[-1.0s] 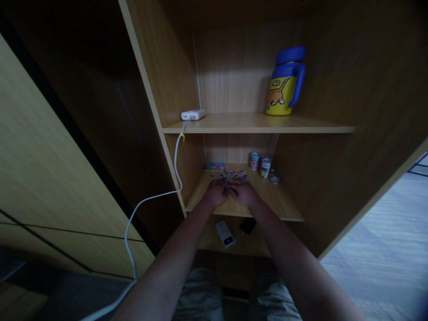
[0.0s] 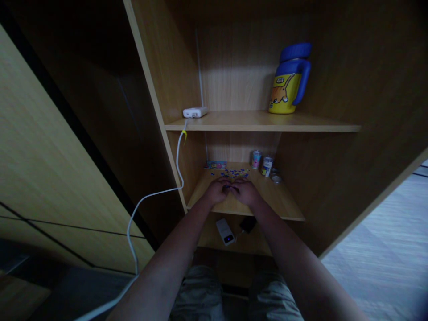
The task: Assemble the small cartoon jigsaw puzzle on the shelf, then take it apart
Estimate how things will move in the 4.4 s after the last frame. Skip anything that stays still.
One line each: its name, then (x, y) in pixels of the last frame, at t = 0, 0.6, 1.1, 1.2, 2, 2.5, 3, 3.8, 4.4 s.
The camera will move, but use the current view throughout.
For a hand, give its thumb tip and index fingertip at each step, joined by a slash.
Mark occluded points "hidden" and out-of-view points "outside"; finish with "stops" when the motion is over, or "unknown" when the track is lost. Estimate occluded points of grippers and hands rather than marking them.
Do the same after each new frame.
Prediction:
left hand: (229, 189)/(233, 187) (231, 190)/(233, 188) (232, 187)/(232, 185) (231, 185)/(231, 184) (221, 177)/(220, 176) (217, 181)/(211, 180) (229, 182)/(220, 176) (240, 179)/(235, 173) (241, 178)/(238, 172)
right hand: (230, 189)/(229, 189) (232, 190)/(227, 189) (232, 189)/(228, 189) (232, 189)/(228, 189) (234, 188)/(230, 185) (241, 180)/(248, 178) (236, 176)/(248, 171) (243, 163)/(237, 162) (239, 184)/(243, 176)

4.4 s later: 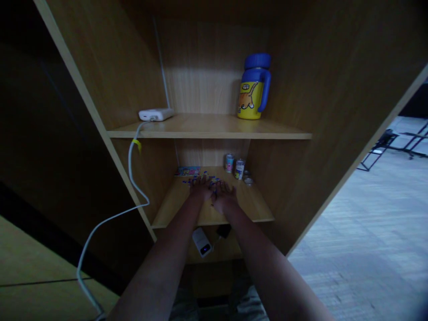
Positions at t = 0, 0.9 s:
pile of small blue jigsaw pieces: (209, 183) (195, 183)
left hand: (215, 185)/(212, 179) (207, 190)/(201, 183)
right hand: (213, 192)/(217, 183) (205, 185)/(203, 179)

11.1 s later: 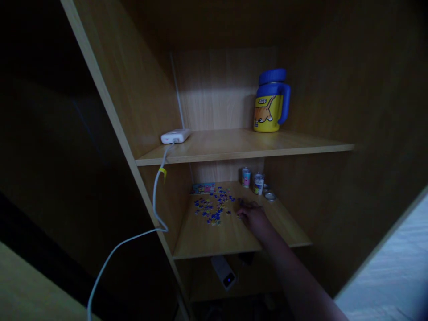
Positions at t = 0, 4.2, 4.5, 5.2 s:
right hand: (241, 215)/(237, 216) (242, 206)/(245, 210) (250, 209)/(253, 215) (249, 211)/(252, 217)

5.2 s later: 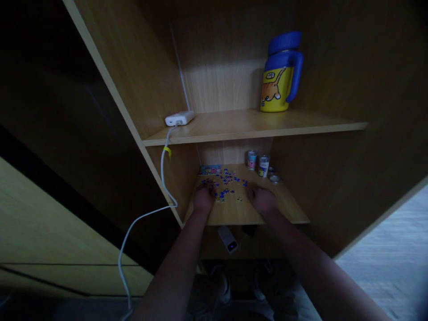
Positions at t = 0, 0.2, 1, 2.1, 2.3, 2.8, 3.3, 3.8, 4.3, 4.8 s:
left hand: (213, 189)/(211, 187) (209, 190)/(207, 188) (217, 190)/(217, 189) (230, 196)/(236, 198) (230, 201)/(238, 204) (231, 199)/(237, 201) (231, 198)/(237, 198) (232, 196)/(235, 196) (236, 199)/(236, 198) (237, 200)/(238, 199)
right hand: (250, 190)/(252, 196) (250, 191)/(252, 196) (250, 191)/(253, 197) (247, 197)/(242, 198) (247, 198)/(241, 198) (256, 192)/(255, 188) (254, 193)/(253, 192) (244, 197)/(244, 196) stops

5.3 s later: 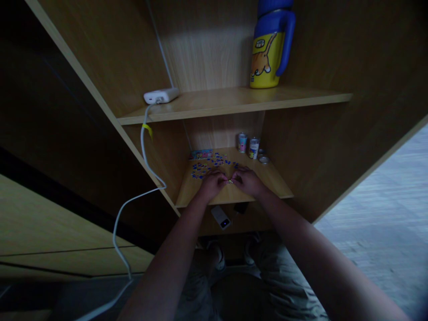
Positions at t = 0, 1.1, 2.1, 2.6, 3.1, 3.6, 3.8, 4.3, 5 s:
right hand: (233, 180)/(233, 181) (233, 181)/(232, 183) (241, 175)/(240, 174) (239, 177)/(238, 177) (240, 173)/(238, 173) (239, 175)/(238, 175) (242, 171)/(241, 173) (239, 174)/(241, 177) (237, 175)/(234, 176)

